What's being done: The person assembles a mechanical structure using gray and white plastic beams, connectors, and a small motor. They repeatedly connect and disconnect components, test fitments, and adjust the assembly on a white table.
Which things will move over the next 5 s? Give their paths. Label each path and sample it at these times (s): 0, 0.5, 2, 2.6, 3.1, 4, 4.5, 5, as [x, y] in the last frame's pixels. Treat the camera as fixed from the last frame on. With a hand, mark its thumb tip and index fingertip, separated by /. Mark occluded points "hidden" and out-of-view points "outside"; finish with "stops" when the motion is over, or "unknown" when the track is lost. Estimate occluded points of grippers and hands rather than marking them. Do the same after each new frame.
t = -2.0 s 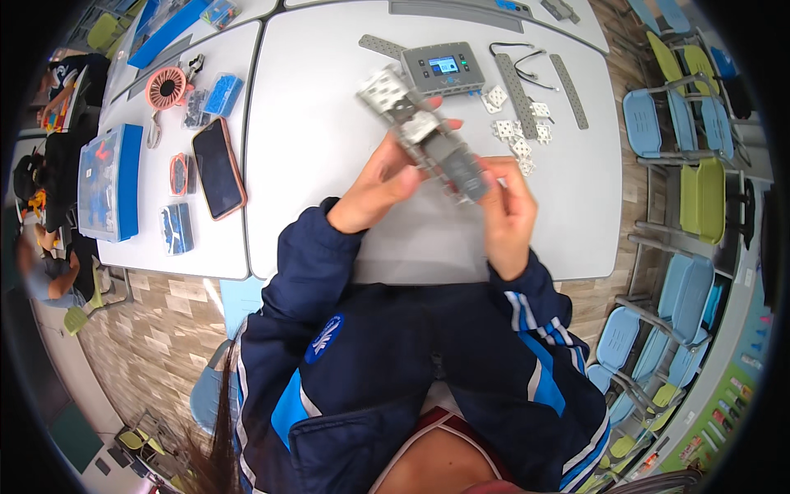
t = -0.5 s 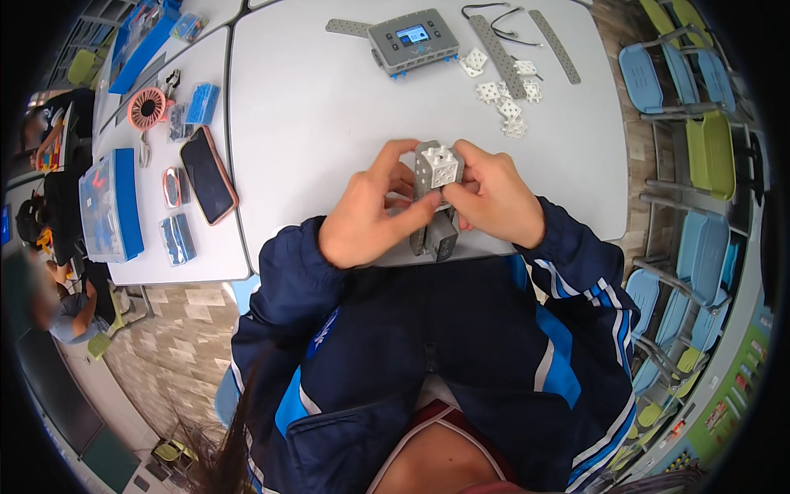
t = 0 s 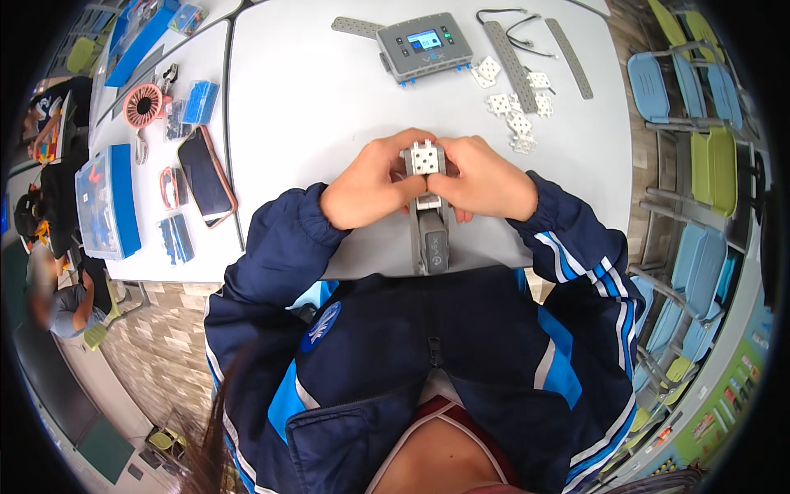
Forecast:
gray VEX motor: [433, 245] [447, 251] [414, 199] [410, 212] [395, 173] [415, 183] [426, 189] [426, 189]
long gray perforated beam: [411, 204] [394, 208] [380, 187] stops
long gray perforated beam: [443, 204] [453, 210] [442, 174] [470, 191] [460, 139] [439, 165] [338, 150] [334, 120]
gray beam with blue pins: hidden hidden [437, 185] [453, 246] [425, 195] [461, 228] stops
white corner connector: hidden hidden [426, 250] [460, 261] [476, 190] [472, 237] [567, 164] hidden
white corner connector: [425, 159] [419, 172] [426, 130] [441, 121] [413, 101] [447, 121] stops
white corner connector: [428, 203] [433, 217] [418, 163] [423, 165] [405, 136] [426, 151] [439, 161] [439, 161]
left hand: [422, 184]/[441, 153] [410, 204]/[438, 162] [443, 207]/[417, 150] [447, 223]/[423, 148] [421, 163]/[401, 129] [458, 189]/[455, 157] [360, 157]/[370, 137] [336, 129]/[326, 135]
right hand: [436, 181]/[428, 179] [441, 188]/[434, 185] [434, 219]/[436, 177] [454, 186]/[442, 154] [468, 128]/[482, 102] [470, 241]/[473, 232] [557, 166]/[554, 161] [433, 136]/[432, 106]

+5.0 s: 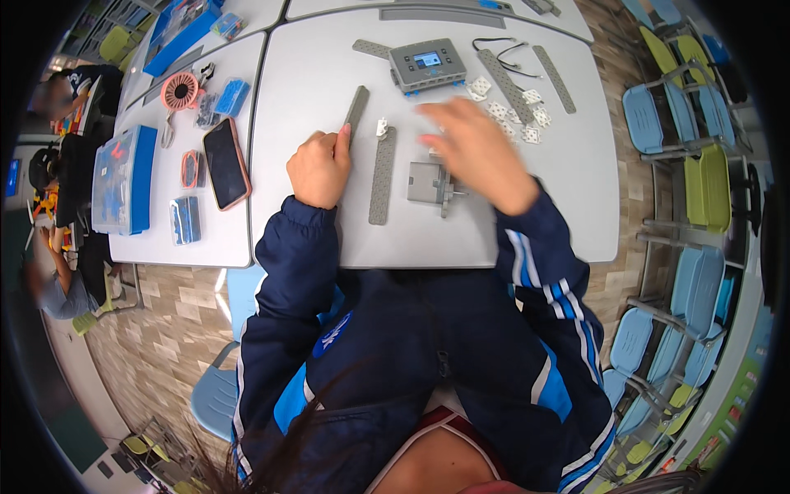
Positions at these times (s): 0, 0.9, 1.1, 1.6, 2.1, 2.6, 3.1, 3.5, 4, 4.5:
gray VEX motor: [425, 183] [425, 183] [425, 183] [425, 183] [451, 183] [447, 179] [448, 184] [440, 187] [433, 178] [426, 216]
long gray perforated beam: [383, 175] [411, 210] [429, 199] [387, 140] stops
gray beam with blue pins: [447, 180] [447, 180] [447, 180] [447, 180] [440, 147] [443, 143] [451, 143] [433, 142] [423, 134] [430, 163]
white corner connector: [383, 128] [461, 153] [510, 118] hidden hidden hidden hidden hidden [455, 99] [455, 99]
white corner connector: [445, 122] [445, 122] [445, 122] [445, 122] [442, 111] [460, 119] [476, 128] [468, 119] [460, 122] [460, 122]
white corner connector: [433, 152] [433, 152] [433, 152] [433, 152] [446, 148] [456, 154] [460, 157] [447, 145] [430, 142] [441, 168]
left hand: [350, 131]/[340, 138] [432, 179]/[426, 209] [435, 172]/[433, 203] [392, 137]/[380, 121] [440, 170]/[437, 129] [459, 165]/[434, 147] [462, 167]/[439, 150] [435, 139]/[444, 153] [414, 131]/[426, 144] [435, 200]/[433, 178]
right hand: [432, 137]/[432, 111] [462, 148]/[460, 145] [489, 118]/[487, 121] [465, 113]/[465, 97] [450, 105]/[442, 94] [480, 90]/[449, 101] [480, 90]/[466, 132] [473, 92]/[471, 118] [435, 125]/[449, 151] [438, 178]/[442, 188]

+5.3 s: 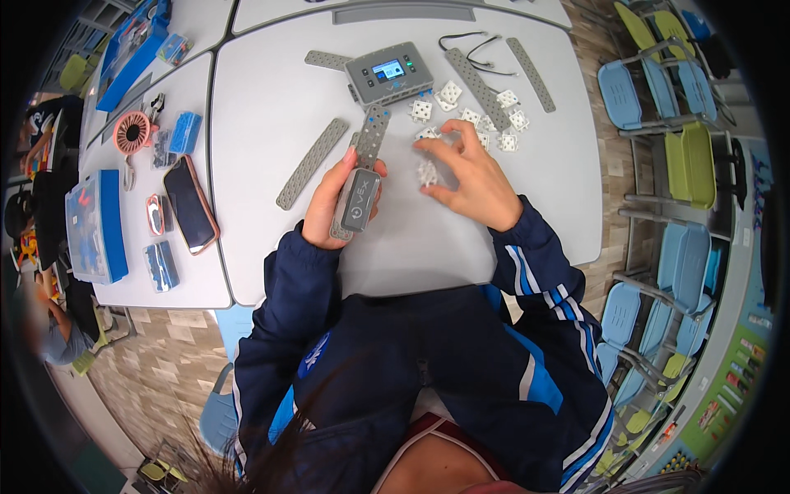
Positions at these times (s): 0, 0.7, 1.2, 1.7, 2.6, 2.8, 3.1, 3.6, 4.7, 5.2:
gray VEX motor: [359, 200] [353, 213] [348, 208] [333, 202] [386, 264] [395, 254] [391, 258] [389, 259] [361, 218] hidden
gray beam with blue pins: [363, 163] [349, 166] [343, 169] [351, 159] [419, 214] [424, 219] [418, 226] [416, 227] [359, 181] [381, 183]
white corner connector: [428, 136] [508, 99] outside outside hidden hidden hidden hidden hidden hidden
white corner connector: [507, 99] [517, 89] outside hidden hidden hidden hidden hidden hidden hidden
small gray plate with blue pin: hidden hidden hidden hidden hidden hidden hidden [429, 178] [443, 149] [443, 149]
short metal shaft: hidden hidden hidden hidden hidden hidden [432, 257] [432, 265] [394, 198] [415, 213]
left hand: [344, 148]/[382, 173] [333, 156]/[366, 169] [326, 154]/[357, 167] [324, 150]/[366, 163] [396, 195]/[436, 242] [410, 202]/[442, 228] [433, 226]/[426, 225] [425, 221]/[434, 225] [354, 169]/[363, 167] [384, 171]/[388, 180]
right hand: [429, 192]/[427, 147] [508, 110]/[507, 76] outside outside [442, 152]/[413, 185] [437, 156]/[427, 188] [420, 150]/[426, 183] [438, 149]/[427, 191] [386, 213]/[399, 208] [378, 219]/[415, 226]

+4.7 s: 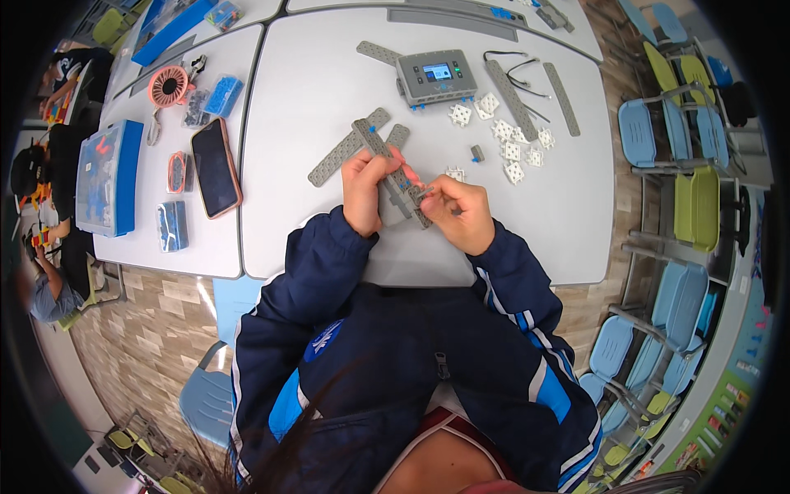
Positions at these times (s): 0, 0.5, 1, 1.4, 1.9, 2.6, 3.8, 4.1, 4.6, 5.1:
gray VEX motor: [393, 205] hidden hidden hidden hidden [411, 216] [426, 208] stops
gray beam with blue pins: [391, 172] [414, 178] [420, 177] [426, 183] [441, 199] [447, 207] [499, 169] [518, 166] [468, 224] [457, 205]
short metal shaft: [423, 193] [442, 211] [444, 212] [449, 222] hidden hidden [467, 232] stops
left hand: [392, 158]/[401, 157] [420, 164]/[422, 174] [426, 166]/[432, 172] [430, 172]/[435, 175] [440, 188]/[449, 194] [444, 203]/[459, 176] [429, 167]/[438, 173] [434, 164]/[435, 155] [447, 172]/[454, 196] [456, 185]/[442, 188]
right hand: [416, 204]/[428, 203] [408, 209]/[440, 222] [410, 223]/[437, 224] [418, 237]/[434, 233] [425, 239]/[435, 245] [433, 235]/[425, 219] [486, 156]/[484, 167] [507, 156]/[504, 150] [457, 220]/[466, 207] [450, 212]/[446, 184]

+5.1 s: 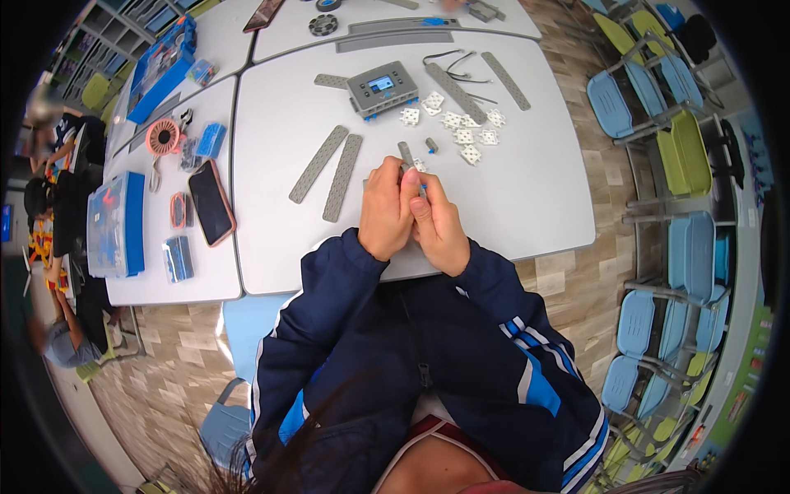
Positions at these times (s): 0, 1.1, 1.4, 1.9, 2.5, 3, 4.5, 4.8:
gray beam with blue pins: [416, 188] [457, 179] [454, 177] [452, 188] [456, 177] stops
small gray square plate: hidden [384, 166] [398, 167] [404, 180] [429, 194] hidden [461, 252] [457, 246]
left hand: [413, 172]/[405, 180] [391, 177]/[382, 165] [403, 185]/[394, 156] [409, 196]/[407, 170] [419, 207]/[430, 176] [447, 258]/[449, 237] [446, 259]/[452, 243] [448, 262]/[455, 233]
right hand: [412, 197]/[409, 177] [457, 190]/[458, 164] [455, 191]/[459, 165] [449, 191]/[444, 176] [444, 196]/[444, 172] [457, 245]/[458, 237] [469, 255]/[456, 240] [470, 249]/[464, 235]

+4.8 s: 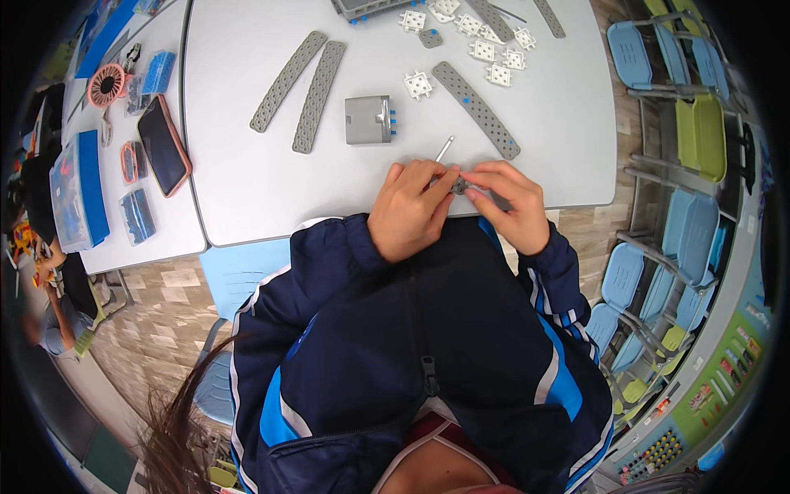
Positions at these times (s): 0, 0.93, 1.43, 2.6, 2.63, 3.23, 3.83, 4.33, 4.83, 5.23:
small gray square plate: [460, 185] [437, 195] [433, 205] hidden hidden [382, 153] [411, 185] [409, 180] [424, 170] [437, 182]
left hand: [447, 203]/[460, 170] [439, 201]/[452, 174] [436, 211]/[448, 171] [432, 207]/[453, 175] [432, 205]/[453, 175] [363, 132]/[392, 104] [417, 194]/[420, 134] [421, 183]/[415, 159] [426, 173]/[414, 168] [455, 183]/[437, 183]
right hand: [476, 191]/[470, 173] [440, 198]/[442, 199] [440, 207]/[433, 212] [436, 198]/[410, 191] [434, 197]/[410, 191] [444, 132]/[449, 129] [418, 183]/[418, 183] [419, 173]/[422, 177] [426, 165]/[424, 171] [444, 179]/[441, 180]

